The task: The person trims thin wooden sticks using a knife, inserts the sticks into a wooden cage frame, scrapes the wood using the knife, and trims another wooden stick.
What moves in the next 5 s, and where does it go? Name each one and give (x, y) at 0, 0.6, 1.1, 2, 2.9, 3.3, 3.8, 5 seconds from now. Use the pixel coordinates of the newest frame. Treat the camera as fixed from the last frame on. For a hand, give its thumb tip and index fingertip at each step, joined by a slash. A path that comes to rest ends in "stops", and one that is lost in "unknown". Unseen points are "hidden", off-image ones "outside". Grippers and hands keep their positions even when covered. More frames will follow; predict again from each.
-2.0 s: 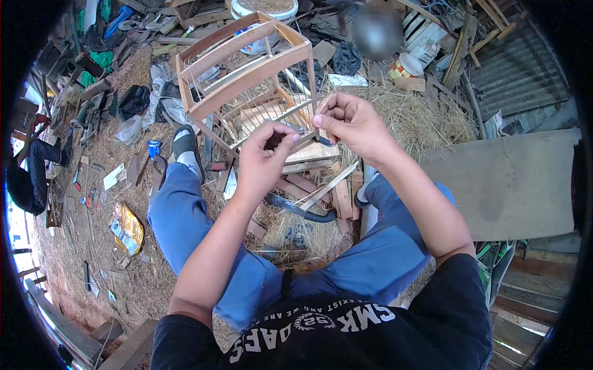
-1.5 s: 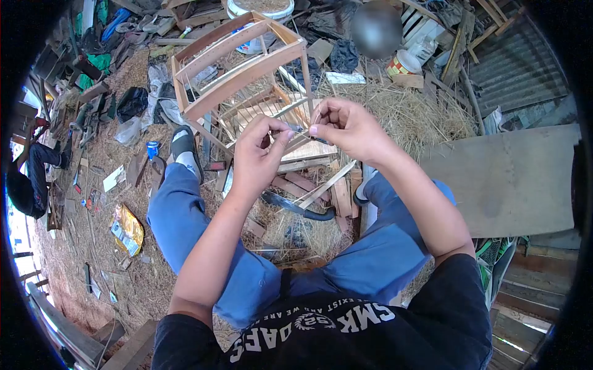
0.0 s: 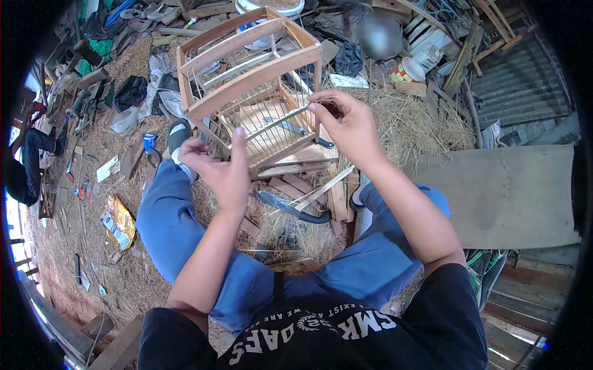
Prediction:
thin wooden stick: (309, 109) (301, 108) (300, 109) (298, 112) (291, 118) (297, 113) (296, 112) (302, 110)
left hand: (234, 132)/(202, 136) (242, 122)/(235, 127) (243, 121)/(236, 127) (243, 119)/(236, 126) (244, 120)/(236, 127) stops
right hand: (315, 109)/(313, 105) (304, 104)/(306, 97) (303, 105)/(304, 98) (300, 108)/(302, 100) (296, 113)/(296, 108) (301, 110)/(302, 105) (298, 110)/(302, 107) (304, 106)/(308, 103)

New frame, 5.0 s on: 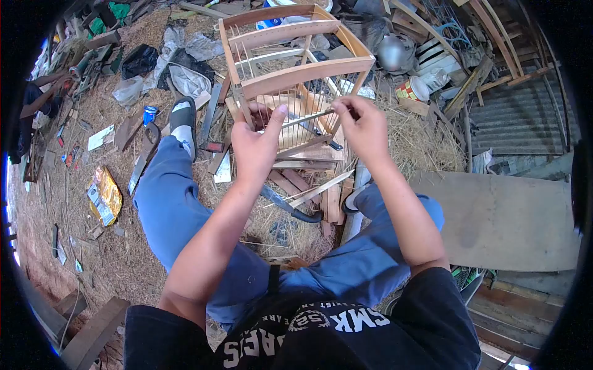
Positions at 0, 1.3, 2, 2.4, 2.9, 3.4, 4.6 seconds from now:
wooden cage frame: (295, 79) (292, 49) (296, 28) (311, 42) (322, 43) (335, 41) (335, 87)
thin wooden stick: (334, 109) (367, 93) hidden hidden hidden hidden (424, 188)
left hand: (283, 108)/(269, 114) (276, 100)/(255, 101) (265, 102)/(242, 98) (265, 106)/(241, 104) (273, 110)/(250, 104) (285, 117)/(268, 107) (303, 140)/(294, 129)
right hand: (337, 106)/(340, 104) (365, 94)/(362, 86) (337, 129)/(339, 132) (334, 131)/(333, 126) (329, 127)/(328, 121) (384, 104)/(383, 101) (386, 160)/(392, 154)

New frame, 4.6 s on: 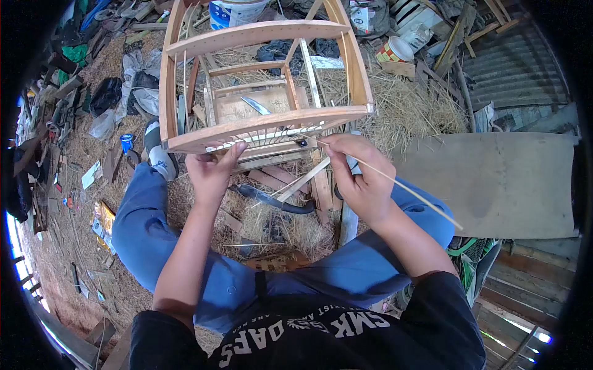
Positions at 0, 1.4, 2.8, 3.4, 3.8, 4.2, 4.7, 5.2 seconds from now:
wooden cage frame: (264, 74) (271, 89) (273, 91) (274, 92) (280, 92) (278, 87) (282, 89) (272, 80)
thin wooden stick: (391, 179) (395, 179) (379, 203) (360, 214) (357, 183) (374, 172) (359, 170) (326, 166)
left hand: (241, 145)/(230, 135) (245, 156)/(222, 156) (243, 159)/(226, 157) (244, 159)/(227, 157) (243, 159)/(226, 157) (245, 158)/(228, 152) (246, 161)/(230, 148) (244, 155)/(228, 147)
right hand: (333, 151)/(335, 144) (323, 160)/(324, 153) (312, 160)/(314, 154) (307, 165)/(308, 159) (310, 159)/(305, 146) (307, 153)/(312, 153) (305, 152)/(307, 151) (306, 157)/(299, 151)

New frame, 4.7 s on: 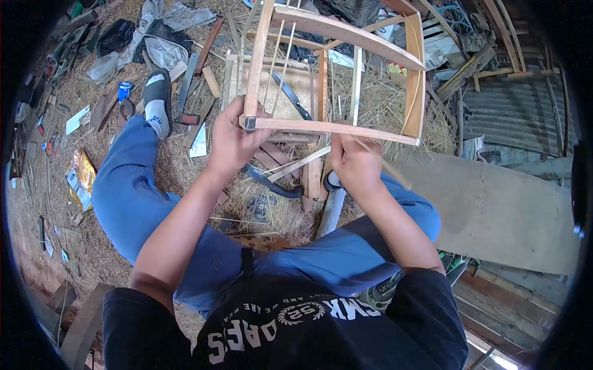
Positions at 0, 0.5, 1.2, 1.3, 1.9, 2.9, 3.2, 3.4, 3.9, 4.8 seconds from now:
wooden cage frame: (332, 70) (327, 60) (328, 56) (328, 57) hidden (318, 63) (317, 53) (330, 42) (422, 87) (382, 96)
thin wooden stick: (382, 162) (358, 151) (364, 200) (360, 200) (372, 202) (416, 118) (457, 113) (458, 110) (480, 150) (471, 125)
right hand: (335, 134)/(338, 133) (340, 138)/(337, 131) (334, 138)/(336, 125) (333, 137)/(335, 125) (341, 133)/(339, 123) (335, 141)/(337, 139) (383, 120)/(379, 123) (435, 122)/(428, 126) (475, 156)/(469, 163) (456, 163)/(451, 163)

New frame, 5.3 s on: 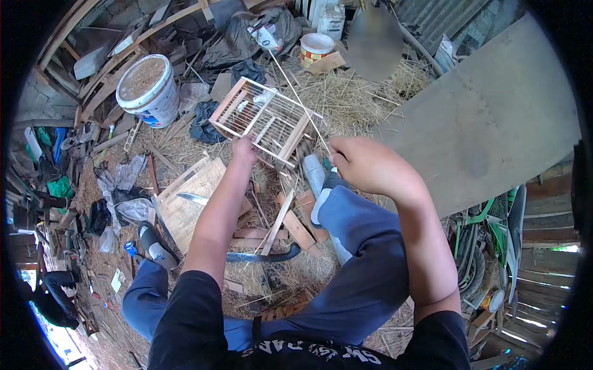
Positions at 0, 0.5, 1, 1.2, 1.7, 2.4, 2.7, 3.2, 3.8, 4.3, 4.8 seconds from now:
thin wooden stick: (299, 102) (208, 101) (128, 200) (131, 199) (140, 200) (206, 243) (182, 227) (180, 232) (190, 236) (191, 243) (195, 241)
black-handled knife: (196, 199) (196, 199) (196, 199) (196, 199) (201, 205) (222, 208) (208, 219) (215, 197) (215, 211) (210, 214) (215, 215)
left hand: (247, 134)/(247, 129) (202, 152)/(216, 145) (152, 210)/(155, 204) (150, 211)/(155, 206) (161, 214)/(168, 211) (207, 249)/(210, 249) (187, 249)/(187, 247) (181, 255)/(182, 254) stops
right hand: (338, 157)/(339, 158) (263, 159)/(270, 159) (176, 226)/(183, 221) (174, 228)/(180, 222) (210, 216)/(214, 203) (235, 227)/(240, 219) (219, 234)/(226, 230) (224, 215)/(231, 214) (221, 228)/(228, 224) (216, 233)/(221, 229) (220, 231)/(228, 232)

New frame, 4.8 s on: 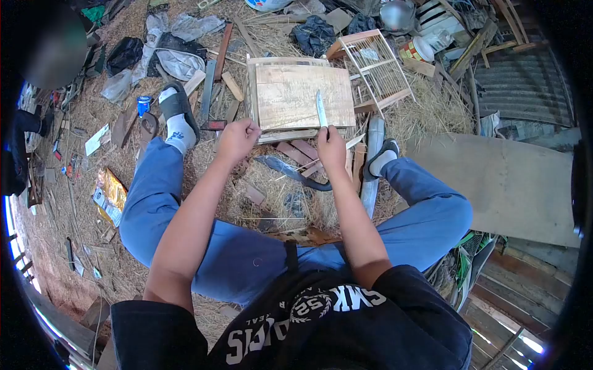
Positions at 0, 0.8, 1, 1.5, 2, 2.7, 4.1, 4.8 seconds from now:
black-handled knife: (322, 112) (317, 113) (319, 112) (290, 117) (276, 121) (297, 116) (294, 115) (309, 114)
right hand: (323, 128)/(325, 134) (316, 128)/(316, 134) (319, 127)/(317, 134) (294, 135)/(296, 141) (282, 137)/(283, 142) (299, 134)/(297, 141) (298, 133)/(298, 141) (306, 133)/(303, 140)

